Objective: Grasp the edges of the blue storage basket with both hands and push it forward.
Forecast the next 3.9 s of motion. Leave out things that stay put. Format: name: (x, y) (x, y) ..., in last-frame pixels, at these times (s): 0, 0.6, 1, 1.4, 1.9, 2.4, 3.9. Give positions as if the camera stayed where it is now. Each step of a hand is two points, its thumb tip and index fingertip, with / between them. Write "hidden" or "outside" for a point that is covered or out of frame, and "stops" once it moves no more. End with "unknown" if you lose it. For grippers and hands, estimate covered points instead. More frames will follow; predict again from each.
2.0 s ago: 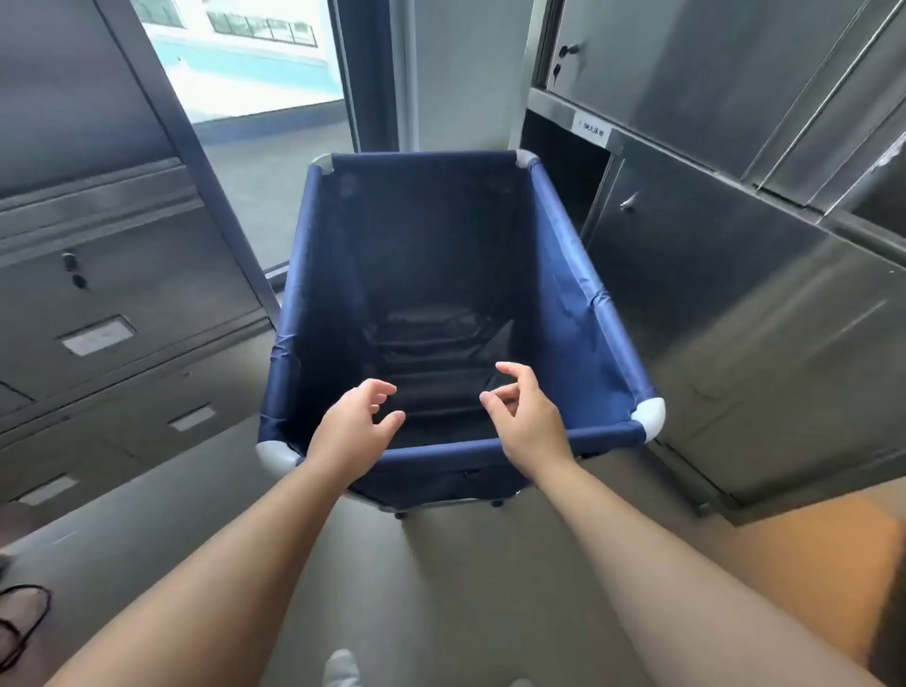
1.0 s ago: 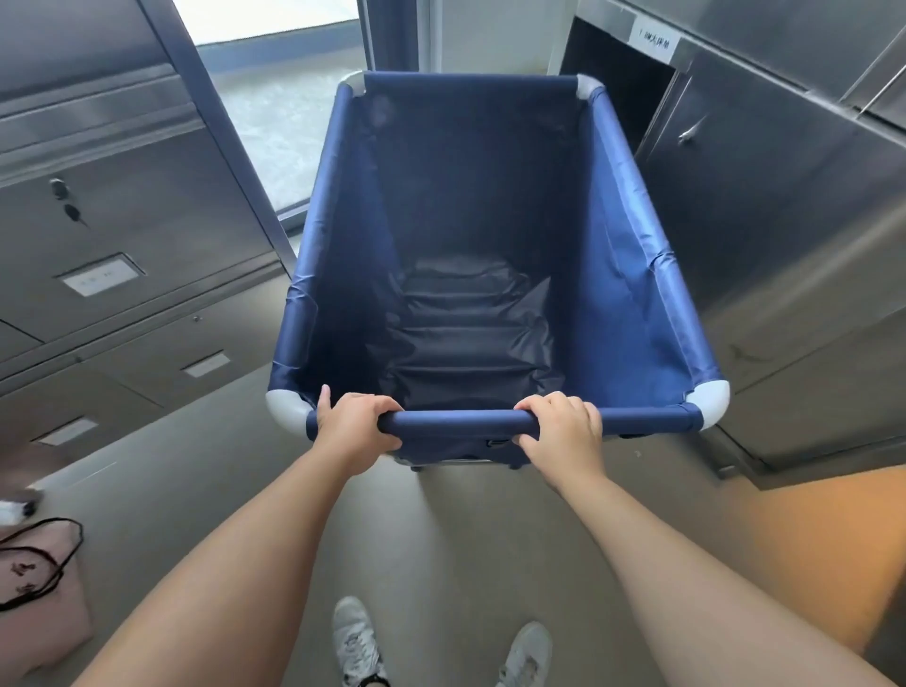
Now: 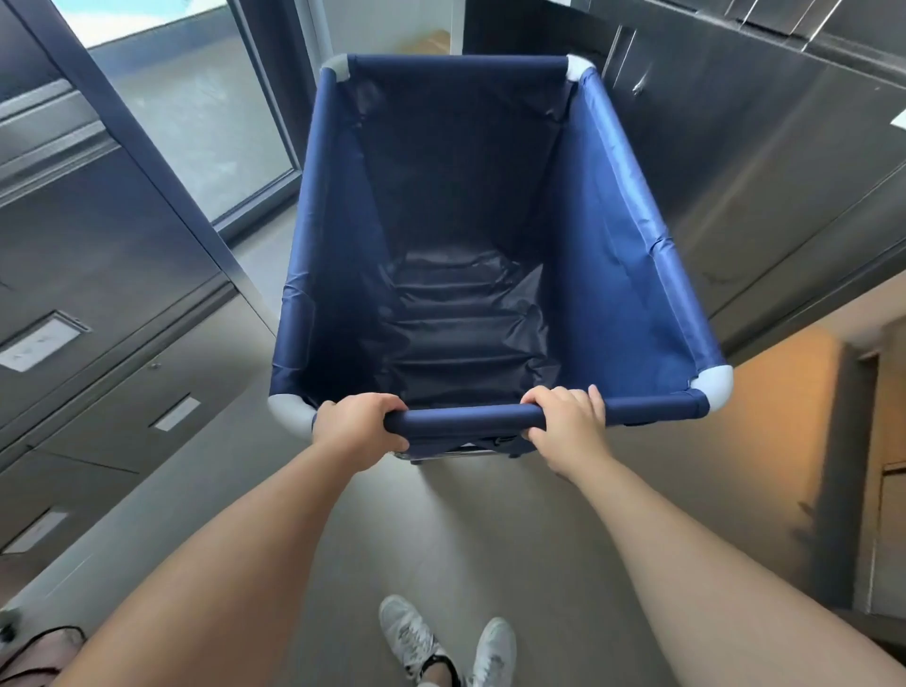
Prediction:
blue fabric storage basket cart: (474, 248) (497, 287) (479, 291) (483, 320) (499, 371) (482, 386) (525, 418)
left hand: (402, 436)/(404, 417) (393, 474)/(394, 454) (374, 471)/(378, 452) (357, 498)/(365, 474) (330, 525)/(335, 505) (313, 494)/(323, 481) (349, 354)/(356, 355)
right hand: (529, 423)/(526, 406) (522, 467)/(518, 450) (504, 477)/(504, 459) (486, 522)/(490, 503) (462, 564)/(469, 550) (423, 571)/(433, 555) (358, 465)/(377, 466)

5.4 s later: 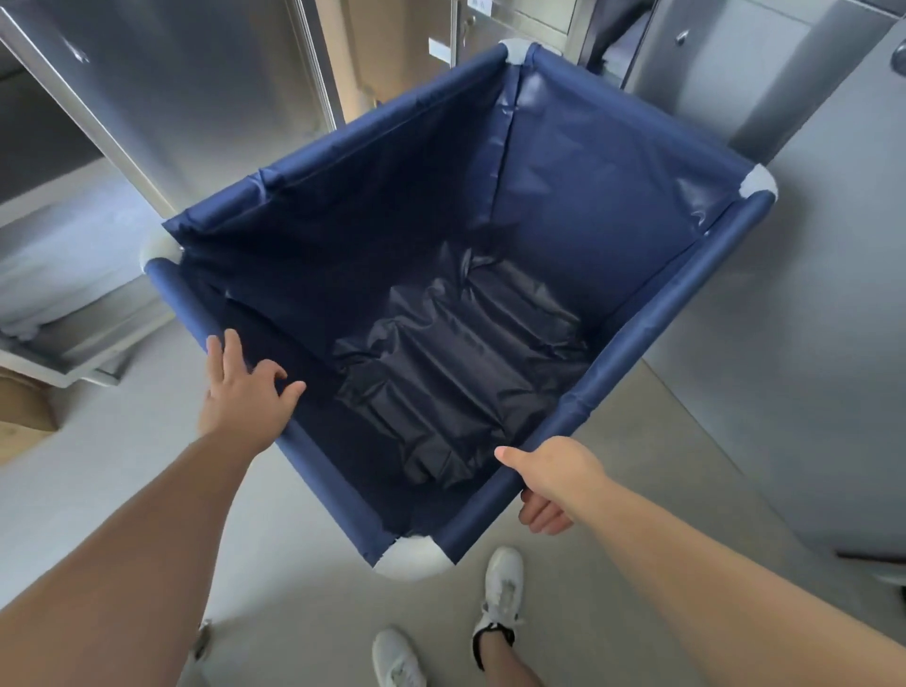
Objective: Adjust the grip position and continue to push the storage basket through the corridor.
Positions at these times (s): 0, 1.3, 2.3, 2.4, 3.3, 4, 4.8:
blue fabric storage basket cart: (460, 290) (427, 389) (453, 447) (466, 453) (501, 479) (709, 624) (822, 686)
left hand: (298, 378)/(283, 375) (330, 577)/(333, 622) (240, 573)/(230, 619) (252, 578)/(243, 620) (331, 648)/(314, 679) outside outside
right hand: (499, 448)/(523, 499) (449, 502)/(453, 533) (529, 595)/(520, 594) (542, 607)/(534, 599) outside outside outside

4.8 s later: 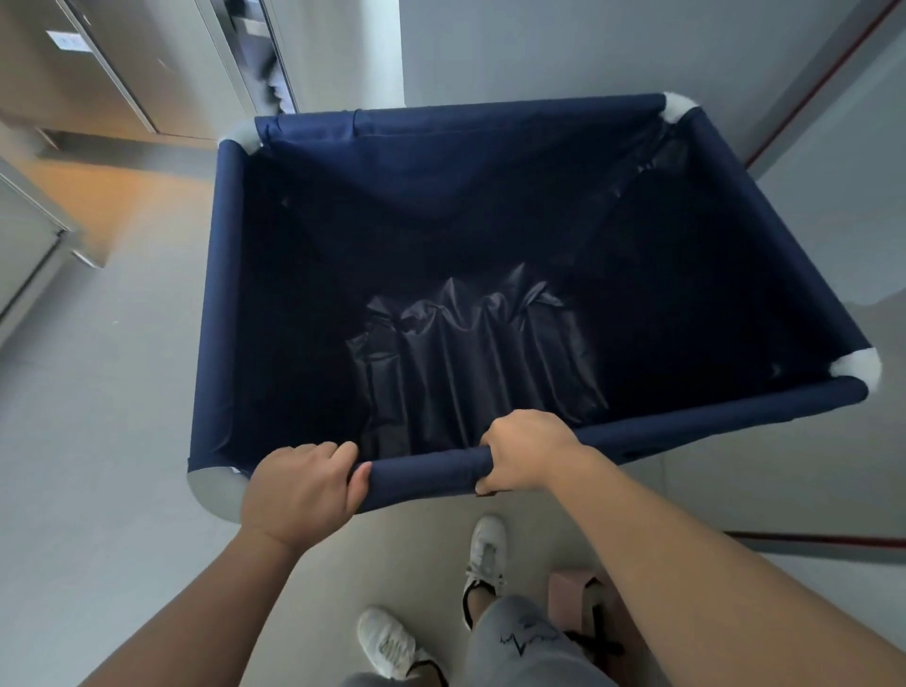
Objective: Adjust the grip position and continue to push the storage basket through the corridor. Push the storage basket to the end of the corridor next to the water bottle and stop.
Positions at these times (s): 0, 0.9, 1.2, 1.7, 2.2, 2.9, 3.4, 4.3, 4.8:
blue fabric storage basket cart: (503, 290) (706, 315) (751, 319) (794, 316) (844, 299) outside outside outside outside
left hand: (359, 461)/(328, 480) (582, 455)/(538, 455) (563, 418)/(527, 424) (605, 409)/(578, 420) (661, 387)/(653, 382) (777, 352)/(785, 342) (846, 339)/(832, 337) outside outside
right hand: (476, 486)/(495, 467) (664, 496)/(671, 470) (549, 492)/(557, 461) (625, 502)/(630, 473) (614, 433)/(623, 429) (751, 385)/(755, 383) (815, 386)/(827, 389) outside outside

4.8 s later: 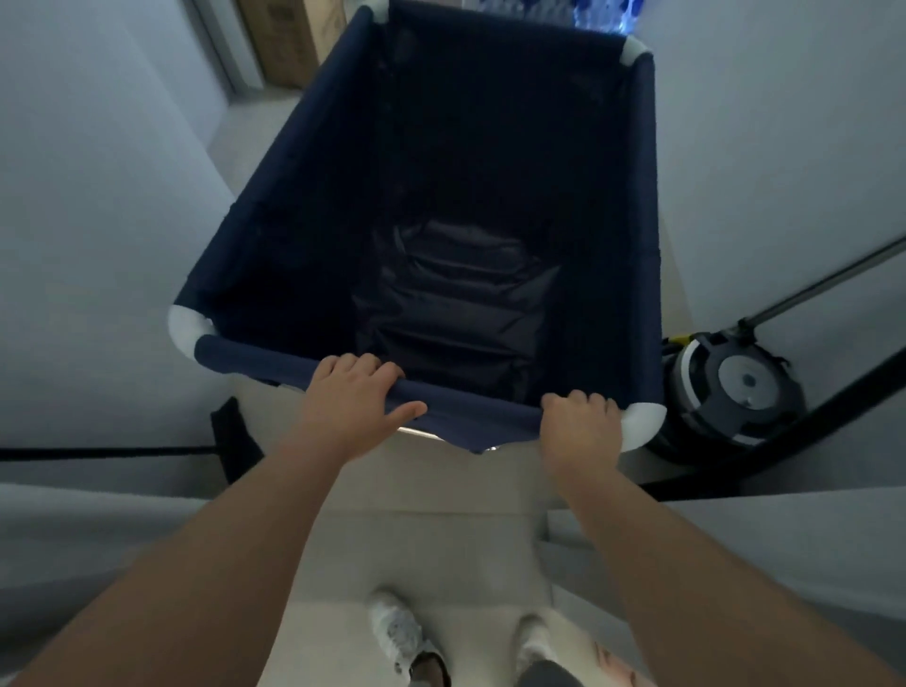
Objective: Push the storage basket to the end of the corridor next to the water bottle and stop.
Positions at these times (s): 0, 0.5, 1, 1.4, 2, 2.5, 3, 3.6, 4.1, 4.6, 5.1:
blue fabric storage basket cart: (446, 220) (475, 155) (507, 106) (521, 80) (569, 39) outside outside outside outside outside outside
left hand: (421, 402)/(397, 379) (432, 319)/(410, 308) (440, 252)/(420, 245) (447, 212)/(433, 211) (485, 153)/(472, 154) (542, 106)/(523, 112) (570, 87)/(561, 82) (620, 66)/(607, 63) (679, 59)/(660, 60) (682, 46)/(668, 43) (716, 49)/(708, 46)
right hand: (565, 424)/(554, 419) (556, 360)/(552, 358) (545, 313)/(551, 314) (546, 281)/(549, 282) (574, 226)/(567, 227) (618, 177)/(616, 179) (663, 128)/(657, 134) (712, 97)/(705, 101) (754, 81)/(749, 81) (708, 53)/(703, 56) (750, 52)/(742, 58)

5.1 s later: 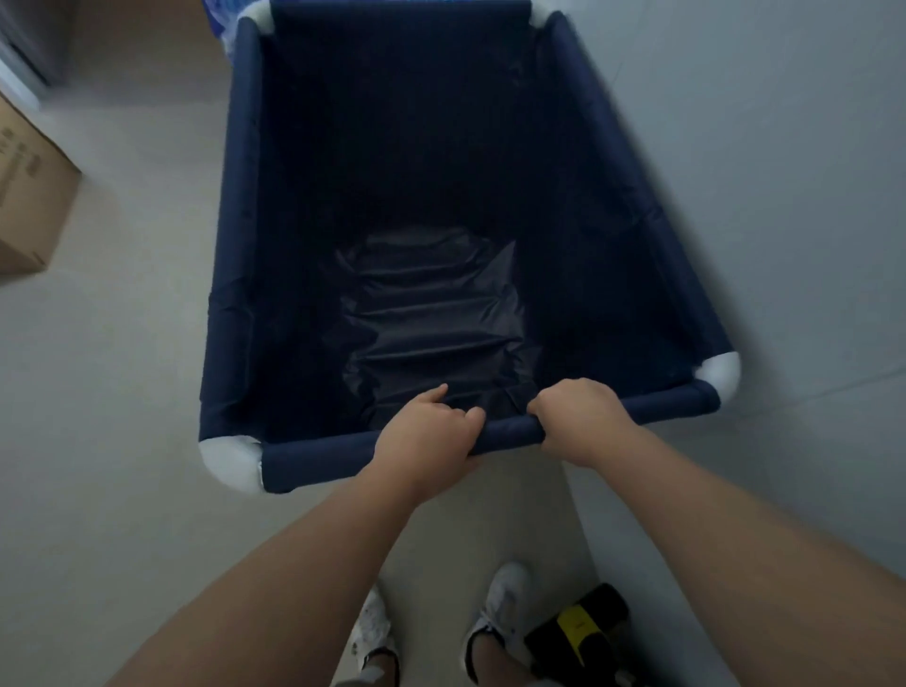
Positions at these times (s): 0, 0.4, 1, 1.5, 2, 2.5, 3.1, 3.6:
blue fabric storage basket cart: (436, 234) (470, 224) (451, 220) (443, 226) (443, 222) (438, 205) (455, 223) (436, 267)
left hand: (478, 441)/(463, 434) (468, 456)/(453, 431) (403, 422)/(376, 397) (401, 414)/(376, 389) (401, 406)/(380, 383) (399, 402)/(376, 389) (386, 410)/(361, 404) (225, 498)/(223, 479)
right hand: (543, 429)/(535, 427) (557, 426)/(552, 425) (494, 405)/(517, 387) (486, 402)/(512, 400) (489, 376)/(514, 382) (495, 359)/(510, 369) (502, 370)/(517, 376) (444, 468)/(452, 434)

